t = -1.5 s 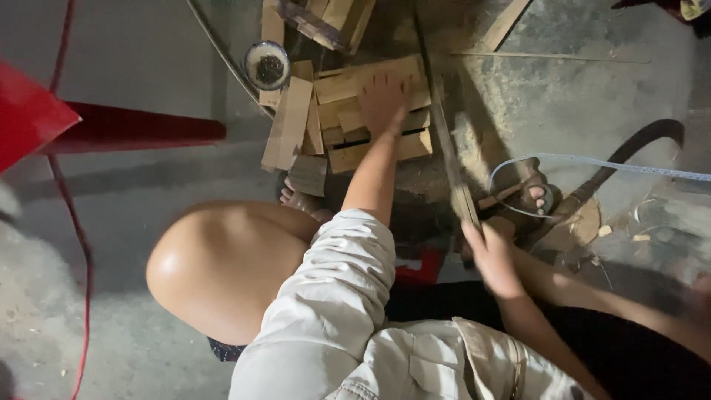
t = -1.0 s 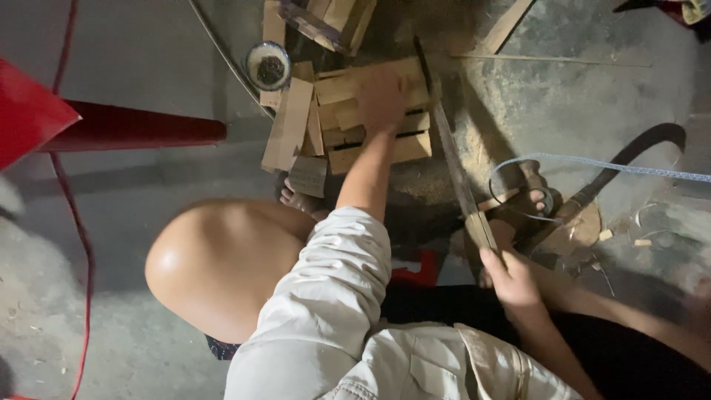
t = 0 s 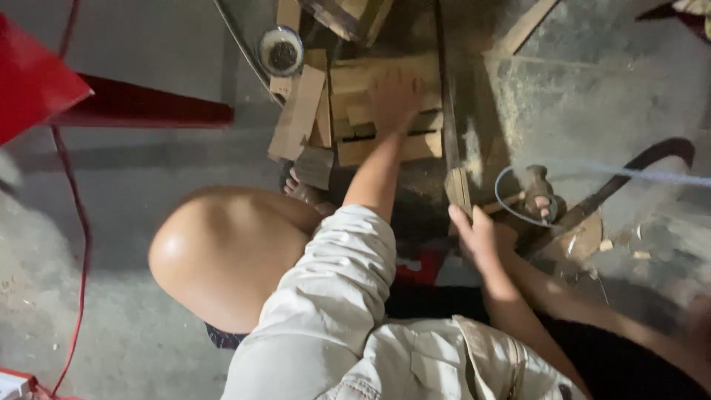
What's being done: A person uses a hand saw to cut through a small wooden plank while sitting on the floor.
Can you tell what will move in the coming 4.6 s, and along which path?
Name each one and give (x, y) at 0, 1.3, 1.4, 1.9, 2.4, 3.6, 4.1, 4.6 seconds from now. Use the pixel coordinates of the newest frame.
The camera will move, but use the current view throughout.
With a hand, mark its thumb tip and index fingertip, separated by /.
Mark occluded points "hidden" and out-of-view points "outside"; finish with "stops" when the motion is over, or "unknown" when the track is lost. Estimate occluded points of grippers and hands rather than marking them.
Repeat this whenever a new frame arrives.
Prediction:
hand saw with wooden handle: (452, 144) (455, 174) (454, 175) (453, 173) (466, 159) (481, 174) stops
small notched wooden plank: (392, 108) (397, 107) (396, 105) (395, 87) (408, 67) (460, 97) (431, 64) (442, 65)
left hand: (417, 80)/(412, 82) (445, 100)/(419, 82) (435, 117)/(419, 87) (400, 80)/(404, 84) (400, 63)/(411, 53) (472, 96)/(475, 77) (442, 75)/(442, 55) (453, 84)/(446, 46)
right hand: (453, 209)/(463, 224) (448, 248)/(460, 245) (454, 252)/(456, 250) (455, 259)/(461, 263) (464, 264)/(475, 271) (469, 253)/(468, 269) (468, 252)/(470, 273) (468, 250)/(470, 265)

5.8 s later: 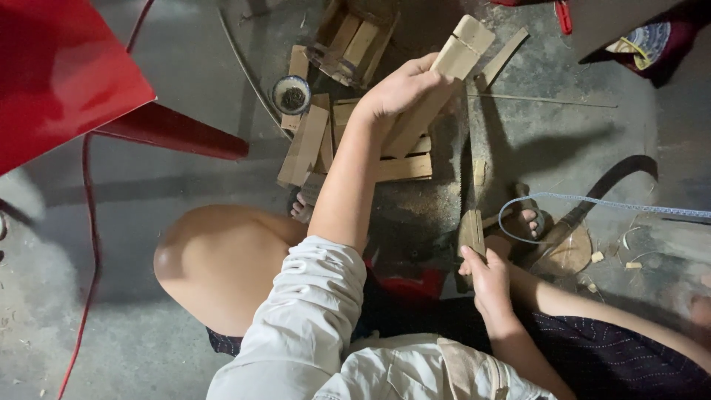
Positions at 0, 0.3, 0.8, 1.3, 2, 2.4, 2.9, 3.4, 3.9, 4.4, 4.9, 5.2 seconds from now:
hand saw with wooden handle: (477, 178) (476, 176) (467, 175) (468, 181) stops
small notched wooden plank: (437, 89) (431, 92) (415, 117) (391, 145) (389, 146) (390, 145) (390, 145) (390, 145) (390, 145) (392, 141) (393, 143) (400, 135)
left hand: (449, 81)/(452, 79) (448, 77)/(445, 73) (438, 108)/(430, 108) (419, 129)/(418, 123) (414, 124)/(418, 105) (537, 52)/outside (436, 41)/outside (434, 41)/outside (437, 88)/(437, 72) (392, 145)/(393, 146) (397, 140)/(397, 140) (402, 132)/(397, 128)

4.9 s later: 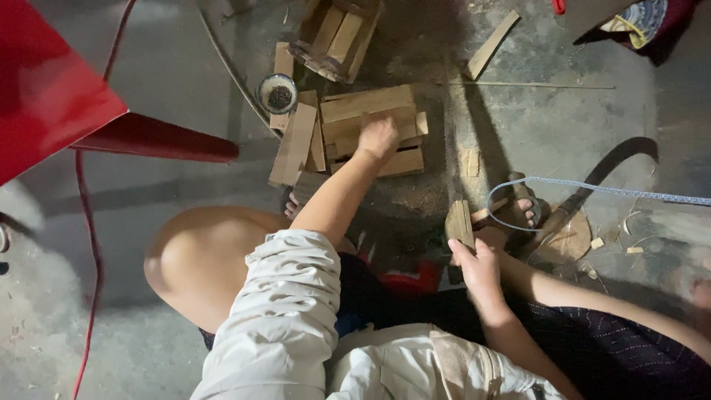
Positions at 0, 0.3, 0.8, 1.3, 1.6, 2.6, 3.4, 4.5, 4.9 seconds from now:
hand saw with wooden handle: (454, 170) (452, 171) (448, 170) (444, 173) (444, 173) (424, 174) (426, 159) (422, 158) (415, 124)
small notched wooden plank: (381, 133) (385, 125) (384, 123) (385, 125) (385, 125) (359, 123) (370, 119) stops
left hand: (385, 130)/(386, 130) (388, 121)/(383, 117) (397, 127)/(399, 113) (396, 131)/(399, 118) (396, 132)/(398, 118) (374, 123)/(375, 112) (384, 116)/(383, 110) (390, 103)/(380, 102) (390, 106)/(380, 102)
right hand: (447, 242)/(455, 260) (449, 238)/(457, 257) (449, 237)/(453, 254) (450, 240)/(457, 258) (448, 242)/(455, 255) (430, 247)/(440, 252) (428, 231)/(446, 225) (433, 224)/(437, 242) (423, 182)/(424, 206)

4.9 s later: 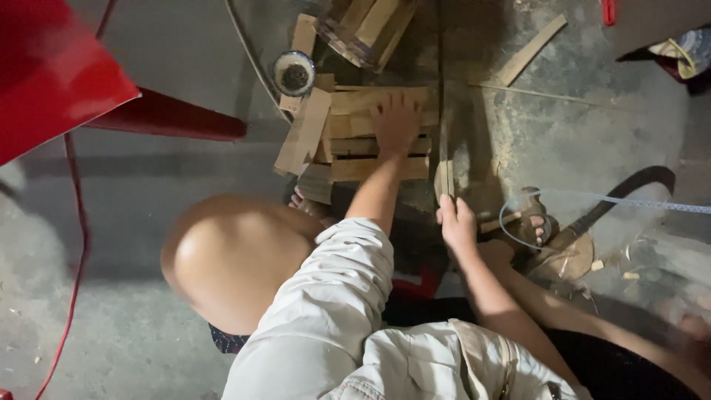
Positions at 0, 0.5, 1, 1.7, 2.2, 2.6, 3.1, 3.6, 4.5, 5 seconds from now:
hand saw with wooden handle: (444, 131) (445, 156) (446, 176) (447, 175) (447, 187) (447, 123) (447, 143) (449, 184) (449, 149) (446, 135)
right hand: (444, 194)/(441, 218) (446, 219)/(440, 242) (453, 245)/(446, 264) (457, 243)/(453, 264) (454, 258)/(447, 276) (449, 178)/(440, 204) (454, 202)/(448, 226) (462, 253)/(459, 274) (456, 210)/(454, 232) (452, 192)/(447, 217)

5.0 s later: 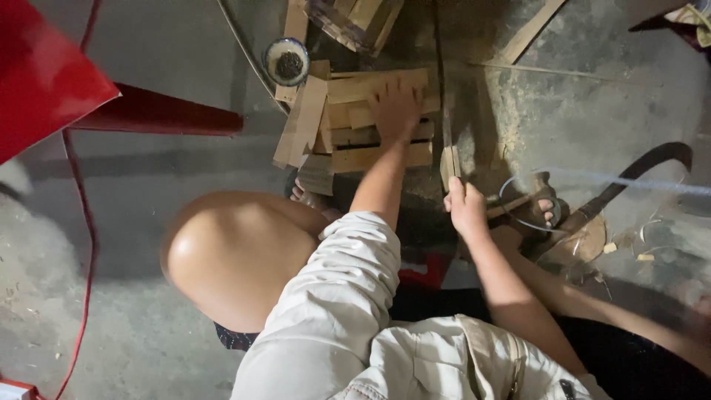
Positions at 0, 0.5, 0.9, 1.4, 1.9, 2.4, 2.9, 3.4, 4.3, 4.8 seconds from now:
hand saw with wooden handle: (447, 120) (451, 138) (455, 186) (452, 163) (447, 127) (446, 105) (448, 126) (454, 172) (478, 157) (491, 156)
small notched wooden plank: (394, 112) (395, 110) (395, 108) (394, 108) (393, 110) (394, 110) (393, 110) (390, 105) (410, 102) (427, 95)
left hand: (419, 90)/(404, 82) (420, 88)/(404, 80) (420, 86)/(403, 78) (421, 87)/(406, 79) (422, 86)/(403, 77) (418, 84)/(402, 73) (412, 84)/(403, 88) (416, 81)/(405, 82) (425, 81)/(429, 95) (446, 85)/(441, 88)
right hand: (454, 179)/(450, 206) (463, 195)/(457, 224) (473, 260)/(470, 279) (466, 232)/(461, 256) (459, 187)/(455, 218) (455, 163)/(451, 188) (453, 183)/(453, 204) (474, 244)/(470, 261) (488, 243)/(477, 267) (492, 236)/(479, 257)

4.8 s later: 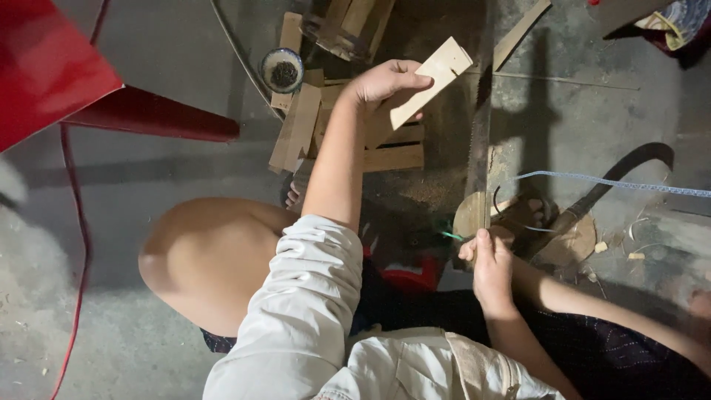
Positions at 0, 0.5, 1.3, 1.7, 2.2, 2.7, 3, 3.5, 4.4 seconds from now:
hand saw with wooden handle: (479, 153) (463, 161) (460, 163) (475, 154) (453, 164) (447, 167) (445, 167) (443, 163) (440, 134)
small notched wooden plank: (416, 94) (433, 76) (426, 63) (403, 96) (391, 109) (387, 114) stops
left hand: (433, 85)/(429, 88) (447, 74)/(447, 66) (433, 77)/(431, 45) (423, 80)/(420, 88) (402, 111)/(416, 100) (396, 128)/(398, 97) (397, 119)/(396, 92) (398, 114)/(397, 87) (397, 127)/(399, 98)
right hand: (483, 231)/(472, 252) (475, 229)/(464, 256) (470, 229)/(463, 256) (470, 235)/(468, 254) (457, 242)/(461, 259) (454, 243)/(460, 259) (453, 242)/(459, 255) (453, 232)/(460, 252) (429, 204)/(439, 207)

